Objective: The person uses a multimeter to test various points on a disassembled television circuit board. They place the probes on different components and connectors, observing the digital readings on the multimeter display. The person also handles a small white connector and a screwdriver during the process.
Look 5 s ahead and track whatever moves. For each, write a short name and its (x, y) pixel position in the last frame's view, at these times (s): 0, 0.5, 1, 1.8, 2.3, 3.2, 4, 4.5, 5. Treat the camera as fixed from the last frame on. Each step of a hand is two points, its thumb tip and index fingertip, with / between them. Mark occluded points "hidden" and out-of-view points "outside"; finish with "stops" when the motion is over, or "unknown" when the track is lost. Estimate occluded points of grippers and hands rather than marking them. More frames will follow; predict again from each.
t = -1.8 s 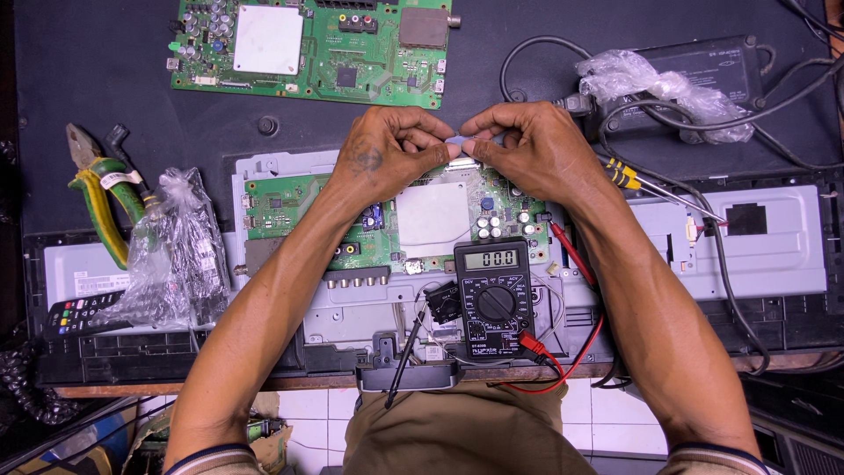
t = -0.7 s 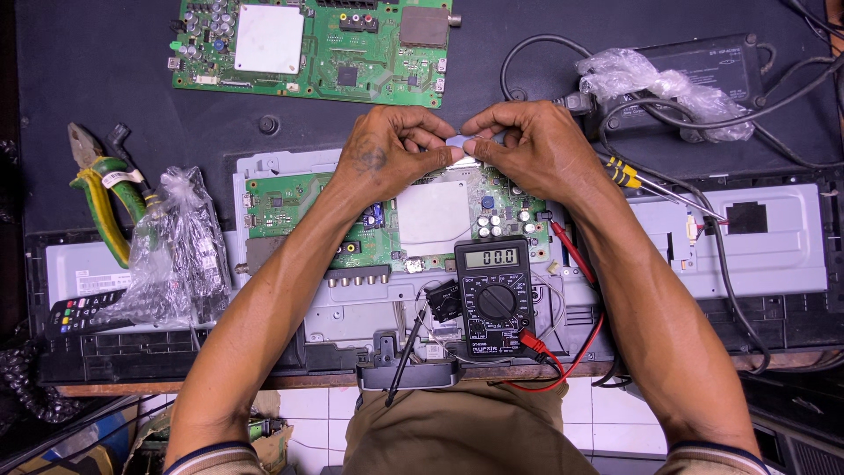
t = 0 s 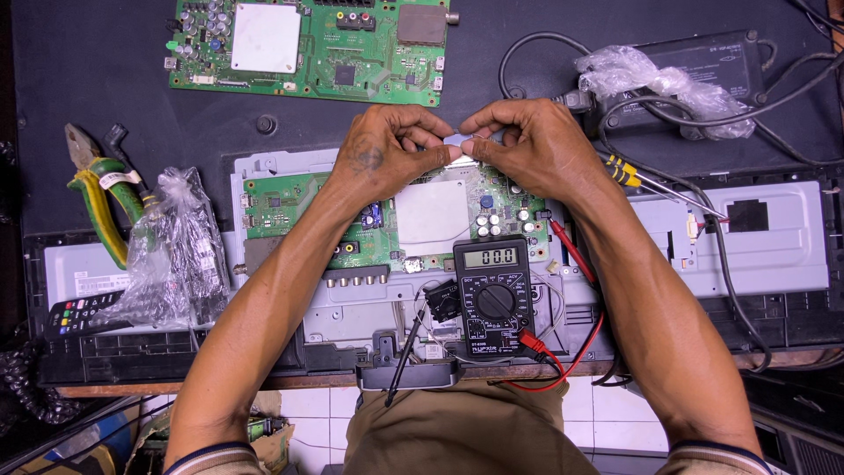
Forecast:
left hand: (456, 155)/(451, 134) (451, 150)/(450, 135) (452, 152)/(452, 135) (447, 151)/(453, 135) (446, 156)/(452, 136) (449, 171)/(451, 137) stops
right hand: (473, 145)/(466, 131) (470, 145)/(466, 130) (475, 144)/(466, 131) (478, 148)/(463, 134) (480, 149)/(464, 133) (475, 164)/(465, 138) (473, 146)/(464, 134) stops

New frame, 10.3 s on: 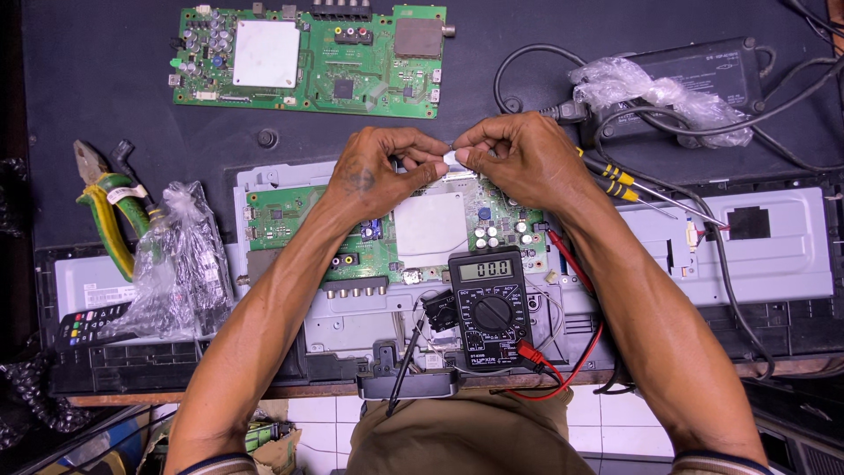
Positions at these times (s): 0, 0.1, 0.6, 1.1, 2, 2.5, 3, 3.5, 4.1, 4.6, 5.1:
flat white ribbon cable with blue-tabbed connector: (451, 158) (451, 159) (450, 159) (450, 160) (450, 159) (450, 161) (456, 161) (459, 161) stops
left hand: (441, 169)/(447, 152) (443, 169)/(448, 152) (448, 188)/(445, 156) (450, 182)/(446, 154) (451, 180)/(448, 154) (448, 180)/(448, 153) (433, 163)/(448, 150) (440, 158)/(446, 155) (446, 160)/(448, 152) (454, 163)/(456, 152) (456, 155)/(455, 151)
right hand: (470, 156)/(460, 148) (468, 156)/(460, 149) (463, 158)/(454, 148) (461, 159)/(451, 149) (463, 158)/(456, 149) (463, 159)/(454, 151) (478, 156)/(459, 148) (466, 182)/(454, 149) (468, 182)/(458, 152) (498, 173)/(485, 148) (412, 244)/(450, 186)

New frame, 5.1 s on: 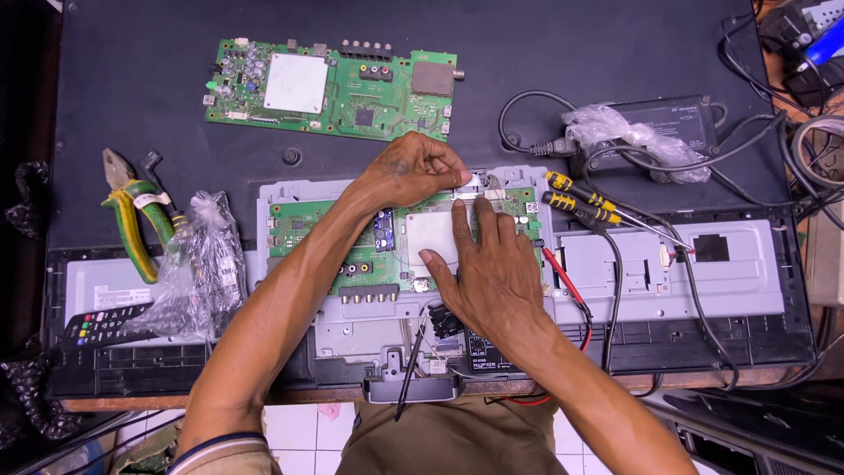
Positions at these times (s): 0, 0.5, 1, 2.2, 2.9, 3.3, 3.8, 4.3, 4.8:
left hand: (464, 178)/(463, 174) (470, 180)/(469, 174) (468, 180)/(467, 176) (466, 160)/(467, 163) (450, 159)/(466, 153) (457, 175)/(461, 162) (456, 166)/(453, 180) stops
right hand: (426, 253)/(460, 203) (422, 248)/(454, 200) (428, 241)/(452, 201) (488, 187)/(489, 154) (495, 178)/(472, 163) (484, 181)/(471, 158) (483, 166)/(476, 161) stops

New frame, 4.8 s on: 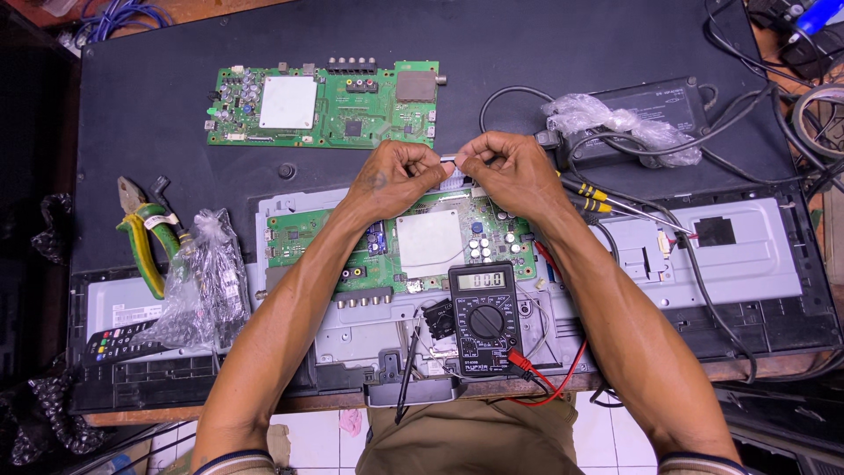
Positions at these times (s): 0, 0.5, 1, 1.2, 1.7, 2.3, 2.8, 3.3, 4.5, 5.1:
left hand: (444, 174)/(442, 185) (443, 172)/(443, 181) (445, 174)/(445, 182) (443, 172)/(443, 181) (445, 173)/(442, 184) (436, 176)/(450, 171) (440, 187)/(445, 172) (441, 189)/(445, 171) (443, 187)/(447, 175) (445, 208)/(445, 178)

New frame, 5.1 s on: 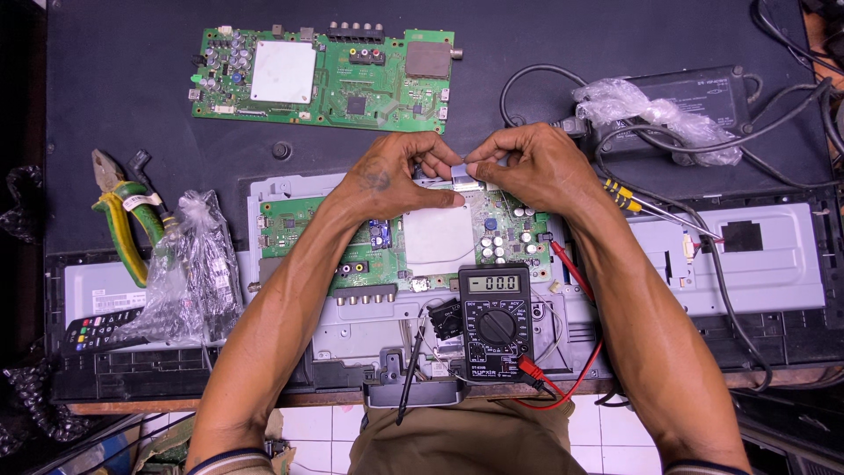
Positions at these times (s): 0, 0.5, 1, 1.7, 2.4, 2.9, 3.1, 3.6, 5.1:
left hand: (458, 201)/(458, 167) (457, 196)/(458, 166) (455, 194)/(457, 167) (455, 196)/(458, 169) (456, 196)/(455, 170) (456, 197)/(457, 170) (458, 197)/(458, 170) (460, 197)/(458, 171) (391, 190)/(388, 180)
right hand: (477, 170)/(470, 163) (478, 173)/(470, 163) (479, 171)/(470, 165) (479, 174)/(470, 165) (477, 171)/(468, 164) (473, 177)/(469, 163) (472, 176)/(469, 164) (474, 178)/(468, 166) (563, 229)/(546, 212)

